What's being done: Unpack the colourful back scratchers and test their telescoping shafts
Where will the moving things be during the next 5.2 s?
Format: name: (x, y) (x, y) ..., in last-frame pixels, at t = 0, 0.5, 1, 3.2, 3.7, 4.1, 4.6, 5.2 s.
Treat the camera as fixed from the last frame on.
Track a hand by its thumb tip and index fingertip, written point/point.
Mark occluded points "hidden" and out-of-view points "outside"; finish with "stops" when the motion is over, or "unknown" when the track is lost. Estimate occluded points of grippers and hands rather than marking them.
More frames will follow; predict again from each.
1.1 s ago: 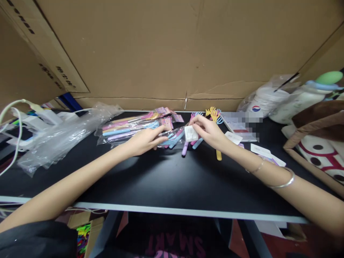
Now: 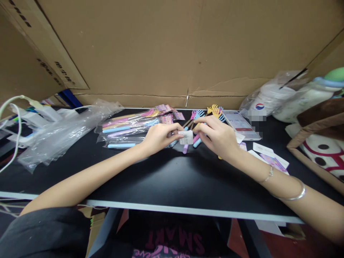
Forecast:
blue back scratcher: (139, 145) (136, 142) (139, 132) (218, 111) (218, 127) (207, 138) (209, 143) (209, 143)
pink back scratcher: hidden hidden hidden hidden (129, 118) (129, 117) (127, 111) (144, 132)
clear plastic sleeve: (146, 144) (144, 140) (147, 129) (75, 82) (96, 115) hidden hidden hidden
clear plastic sleeve: hidden hidden hidden hidden (133, 117) (133, 117) (132, 108) (150, 132)
small paper label card: (185, 137) (207, 125) (235, 135) hidden hidden hidden hidden hidden
small paper label card: hidden hidden hidden hidden hidden hidden (156, 91) (191, 130)
left hand: (183, 136)/(182, 134) (181, 130)/(179, 131) (178, 113)/(177, 115) (85, 83)/(98, 77) (125, 112)/(124, 107) (151, 118)/(150, 110) (141, 103)/(142, 100) (169, 134)/(174, 125)
right hand: (201, 130)/(195, 134) (213, 123)/(215, 124) (232, 131)/(234, 131) (234, 131)/(228, 122) (228, 137)/(223, 134) (205, 155)/(204, 136) (210, 132)/(205, 123) (199, 131)/(192, 125)

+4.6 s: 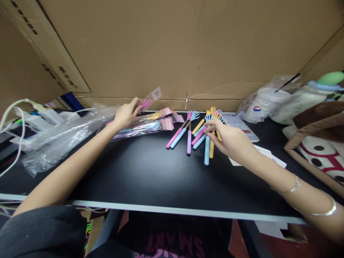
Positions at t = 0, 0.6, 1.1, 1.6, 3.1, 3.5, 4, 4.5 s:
pink back scratcher: (128, 114) (144, 135) (147, 138) (149, 140) (151, 106) (154, 103) (203, 120) (216, 131)
clear plastic sleeve: (133, 110) (151, 134) (153, 138) (153, 140) (149, 100) (148, 95) (118, 109) (93, 120)
small paper label card: (156, 95) (190, 132) (187, 132) (186, 134) hidden hidden hidden hidden
left hand: (142, 106)/(143, 103) (169, 136)/(174, 127) (169, 141)/(175, 131) (170, 147)/(177, 137) (139, 77)/(140, 81) (138, 77)/(142, 76) unknown
right hand: (209, 134)/(203, 125) (198, 133)/(192, 127) (194, 130)/(192, 126) (190, 139)/(187, 132) (173, 138)/(169, 132) (168, 127)/(169, 125) (224, 126)/(223, 121) (223, 145)/(206, 142)

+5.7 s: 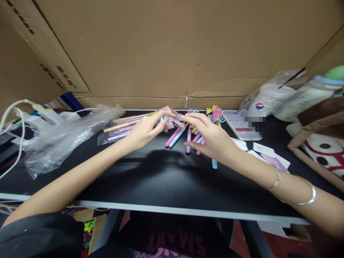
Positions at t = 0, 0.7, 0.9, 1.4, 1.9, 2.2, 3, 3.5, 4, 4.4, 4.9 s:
blue back scratcher: (139, 131) (137, 143) (134, 145) (136, 144) (113, 120) (97, 127) (136, 115) (165, 103) (210, 125) (212, 129) (206, 132)
clear plastic sleeve: (144, 129) (141, 142) (138, 144) (140, 144) (119, 116) (103, 115) (126, 89) (156, 85) (108, 110) (91, 119) hidden
small paper label card: (178, 120) (179, 133) (177, 132) (178, 135) (199, 116) (196, 121) (247, 156) (247, 156) hidden hidden hidden
left hand: (166, 121)/(172, 117) (175, 134)/(167, 138) (172, 132)/(165, 137) (174, 137)/(167, 142) (145, 105)/(143, 103) (118, 86)/(124, 92) (117, 56)/(135, 59) (135, 50)/(149, 50) unknown
right hand: (186, 139)/(181, 121) (192, 128)/(185, 127) (187, 143)/(175, 143) (184, 139)/(181, 137) (200, 117)/(206, 119) (199, 121)/(202, 123) (224, 151)/(214, 142) (178, 133)/(182, 129) (230, 136)/(223, 132) (209, 138)/(209, 135) (203, 143)/(201, 141)

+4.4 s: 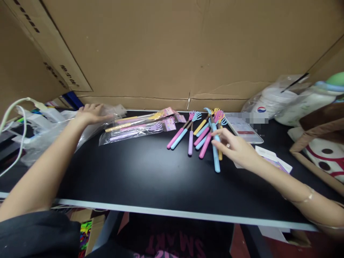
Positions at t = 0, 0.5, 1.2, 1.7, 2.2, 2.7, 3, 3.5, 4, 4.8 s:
blue back scratcher: (214, 131) (208, 136) stops
purple back scratcher: (134, 133) (135, 132) (140, 143) (139, 141) (140, 142) (142, 144) (143, 144) (144, 141) (148, 129) (165, 111)
clear plastic sleeve: (138, 133) (139, 132) (142, 144) (141, 144) (143, 144) (145, 144) (145, 143) (145, 141) (157, 117) (152, 101)
small paper label card: (170, 124) (170, 124) (181, 139) (177, 136) (180, 136) (182, 134) (181, 131) (207, 133) hidden hidden
left hand: (114, 113)/(103, 103) (163, 131)/(163, 119) (178, 134)/(176, 135) (173, 132)/(172, 134) (174, 131)/(173, 134) (176, 130)/(174, 135) (176, 129)/(172, 134) (178, 128)/(176, 131) (170, 89)/(173, 95) (122, 65)/(130, 64)
right hand: (211, 141)/(212, 138) (206, 145)/(204, 143) (180, 135)/(183, 131) (217, 117)/(218, 117) (220, 118)/(215, 123) (186, 146)/(180, 142) (188, 136)/(187, 131) (212, 133)/(213, 134) (211, 140)/(207, 136) (182, 134)/(178, 129)

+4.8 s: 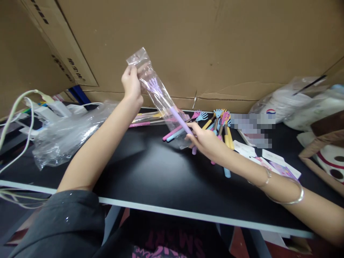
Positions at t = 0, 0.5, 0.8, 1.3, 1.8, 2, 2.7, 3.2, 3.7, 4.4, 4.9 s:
purple back scratcher: (171, 110) (197, 117) (220, 111) (240, 125) (202, 136) stops
yellow back scratcher: (140, 120) (140, 120) (140, 120) (140, 120) (139, 120) (144, 117) (143, 141) (142, 141) (147, 126) (161, 106) (173, 123)
clear plastic sleeve: (159, 98) (115, 68) (110, 85) (103, 113) hidden hidden hidden hidden hidden hidden hidden
clear plastic sleeve: (145, 119) (145, 119) (145, 119) (145, 119) (144, 118) (149, 115) (151, 137) (150, 137) (155, 121) (153, 78) (129, 96)
small paper label card: (174, 110) (174, 110) (174, 110) (174, 110) (174, 111) (179, 103) (192, 133) (191, 134) (246, 156) hidden hidden
left hand: (130, 60)/(138, 59) (74, 47)/(78, 40) unknown
right hand: (188, 134)/(184, 128) (222, 132)/(220, 131) (242, 133)/(239, 126) (257, 138)/(255, 129) (213, 151)/(209, 145) (210, 137)/(206, 129) (200, 130)/(194, 127) (195, 133)/(195, 134) (249, 143)/(243, 136) (171, 138)/(169, 129) (194, 142)/(192, 145)

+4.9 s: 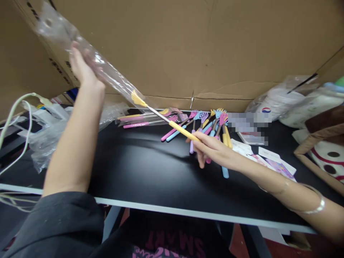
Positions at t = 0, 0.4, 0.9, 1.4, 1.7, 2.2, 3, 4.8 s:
yellow back scratcher: (169, 123) (201, 129) (210, 129) (204, 132) (205, 143) stops
yellow back scratcher: (144, 115) (144, 115) (144, 115) (143, 116) (141, 109) (150, 135) (151, 137) (166, 100)
clear plastic sleeve: (128, 95) (114, 106) (101, 117) hidden hidden hidden hidden hidden
clear plastic sleeve: (148, 115) (148, 115) (148, 115) (148, 115) (148, 105) (156, 135) (155, 137) (148, 78)
small paper label card: hidden hidden hidden hidden (176, 89) (192, 132) (188, 135) hidden
right hand: (191, 141)/(189, 144) (228, 147)/(221, 143) (216, 144)/(215, 141) (204, 147)/(202, 144) (208, 131)/(207, 121) (190, 128)/(192, 124) (191, 134)/(188, 132) (184, 125)/(178, 127)

